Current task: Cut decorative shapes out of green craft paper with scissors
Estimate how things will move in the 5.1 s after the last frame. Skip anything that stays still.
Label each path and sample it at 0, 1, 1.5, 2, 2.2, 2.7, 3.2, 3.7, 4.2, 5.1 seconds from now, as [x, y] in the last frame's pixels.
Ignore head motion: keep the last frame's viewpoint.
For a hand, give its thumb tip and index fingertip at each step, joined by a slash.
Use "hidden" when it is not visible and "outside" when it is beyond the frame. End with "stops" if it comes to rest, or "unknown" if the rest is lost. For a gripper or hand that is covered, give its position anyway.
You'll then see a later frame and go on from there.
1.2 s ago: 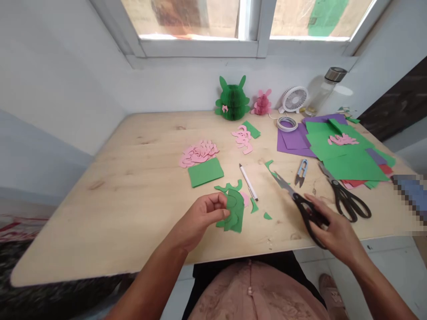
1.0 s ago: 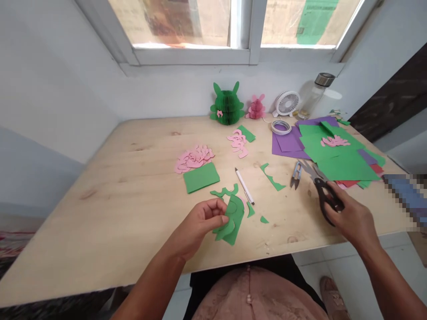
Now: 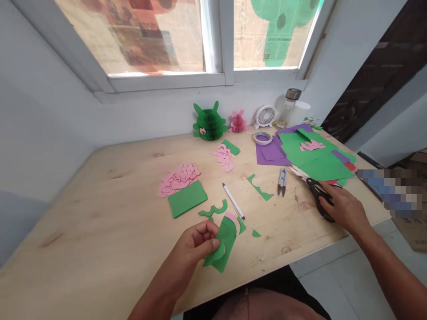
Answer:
large black-handled scissors: [315, 188] [338, 183] [334, 190] [334, 190] [334, 190] [334, 190] [334, 190] hidden hidden hidden
small blue thread snips: [282, 181] [282, 181] [280, 186] [278, 192] [273, 219] [249, 220] [250, 214] [252, 212] [251, 209] [246, 214]
green paper piece with traced curves: [223, 244] [220, 244] [216, 237] [215, 224] [219, 222] [229, 237] [224, 224] [225, 222] [224, 220] [221, 217]
left hand: [223, 240]/[215, 243] [221, 242]/[213, 244] [216, 234]/[212, 232] [217, 221]/[215, 219] [219, 221]/[220, 218] [228, 233]/[233, 229] [226, 234]/[226, 231] [234, 236]/[230, 238] [230, 232]/[226, 236] [225, 225]/[224, 229]
right hand: [324, 196]/[321, 183] [333, 186]/[329, 180] unknown

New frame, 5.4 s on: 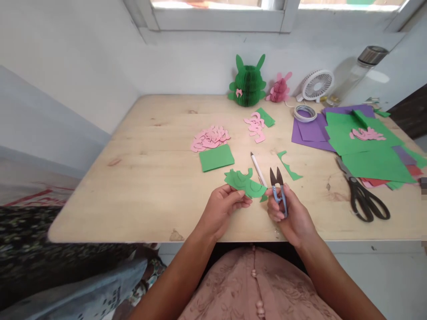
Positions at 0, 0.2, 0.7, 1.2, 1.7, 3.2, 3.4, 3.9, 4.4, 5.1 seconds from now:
small blue thread snips: [279, 190] [276, 193] [261, 196] [245, 199] [254, 195] [268, 210] [270, 209] [270, 209] [270, 208] [266, 206]
green paper piece with traced curves: [246, 184] [244, 186] [261, 235] [276, 230] [280, 229] [254, 185] stops
left hand: [247, 192]/[247, 193] [246, 194]/[246, 194] [252, 239]/[262, 238] [259, 237]/[265, 241] [266, 234]/[275, 235] [257, 192]/[254, 195] stops
right hand: [282, 185]/[268, 194] [280, 188]/[268, 197] [260, 203]/[261, 194] [256, 202]/[253, 197] [263, 199]/[263, 194] [271, 208]/[266, 219] [270, 208]/[266, 218] [271, 207]/[265, 217] [272, 206]/[266, 215] [268, 209]/[262, 215]

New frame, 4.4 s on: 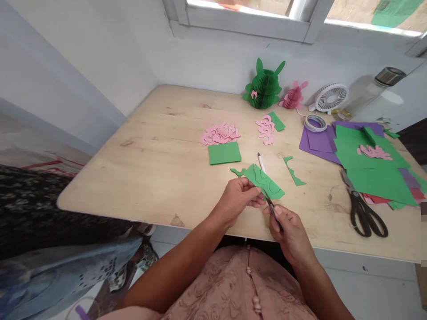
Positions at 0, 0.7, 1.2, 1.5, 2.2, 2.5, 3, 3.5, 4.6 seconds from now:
small blue thread snips: [272, 208] [268, 205] [267, 205] [268, 206] [267, 205] [267, 203] stops

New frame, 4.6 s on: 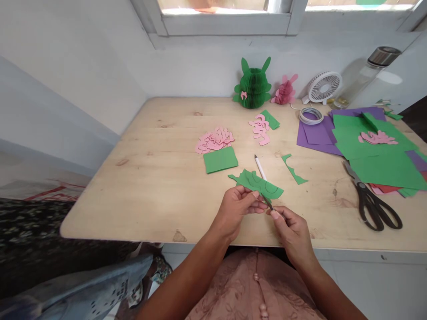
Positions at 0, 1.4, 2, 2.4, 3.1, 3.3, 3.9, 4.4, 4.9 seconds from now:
small blue thread snips: [269, 204] [286, 182] [282, 173] [274, 185] [275, 184] [275, 184] [287, 178] [285, 183] [285, 184]
green paper piece with traced curves: [260, 185] [259, 193] [248, 193] [256, 195] [255, 203] [254, 200] [256, 186] stops
left hand: [263, 192]/[259, 196] [256, 199]/[252, 190] [251, 190]/[247, 194] [256, 195]/[249, 195] [262, 197]/[256, 200] [262, 194]/[255, 197] [252, 188]/[247, 179] [260, 194]/[258, 195] [262, 195]/[257, 198]
right hand: [271, 212]/[264, 215] [276, 190]/[284, 196] [271, 182]/[271, 183] [263, 193]/[266, 196] [266, 191]/[267, 193] [266, 192]/[269, 196] [275, 183]/[280, 190] [272, 188]/[280, 198] [272, 189]/[277, 196]

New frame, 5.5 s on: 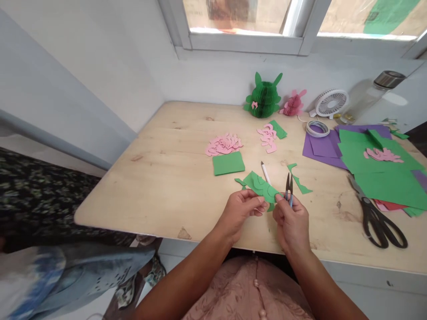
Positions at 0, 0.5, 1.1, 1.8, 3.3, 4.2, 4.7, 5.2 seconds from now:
small blue thread snips: [289, 191] [291, 190] [291, 193] [265, 205] [267, 203] [268, 204] [268, 201] [268, 199]
green paper piece with traced curves: [262, 188] [263, 188] [257, 185] [254, 181] [257, 181] [260, 181] stops
left hand: [267, 199]/[263, 201] [268, 204]/[263, 205] [259, 191]/[254, 195] [257, 189]/[252, 192] [260, 188]/[253, 191] [262, 188]/[255, 192] stops
right hand: [276, 194]/[281, 202] [278, 193]/[282, 202] [288, 197]/[280, 197] [271, 209]/[259, 218] [271, 207]/[261, 214] [272, 204]/[263, 214] stops

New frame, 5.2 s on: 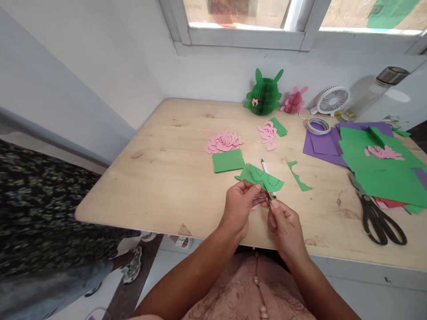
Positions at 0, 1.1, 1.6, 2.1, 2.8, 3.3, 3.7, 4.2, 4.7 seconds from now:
small blue thread snips: [268, 196] [270, 194] [269, 192] [270, 194] [281, 202] [293, 188] [291, 188] [278, 209] [275, 207]
green paper piece with traced curves: [262, 179] [263, 176] [263, 177] [262, 177] [257, 177] [264, 186] [264, 188] [257, 183] [261, 185]
left hand: [264, 185]/[257, 189] [265, 185]/[258, 188] [264, 184]/[259, 188] [264, 183]/[260, 184] [259, 182]/[257, 183] [268, 192]/[267, 195] [266, 194]/[266, 195] [261, 189]/[259, 189] [265, 191]/[263, 191]
right hand: [272, 201]/[265, 210] [273, 199]/[266, 207] [273, 198]/[266, 206] [273, 200]/[265, 207] [284, 202]/[272, 204] [281, 192]/[285, 199] [280, 192]/[285, 199] [285, 210]/[273, 219] [279, 206]/[269, 218]

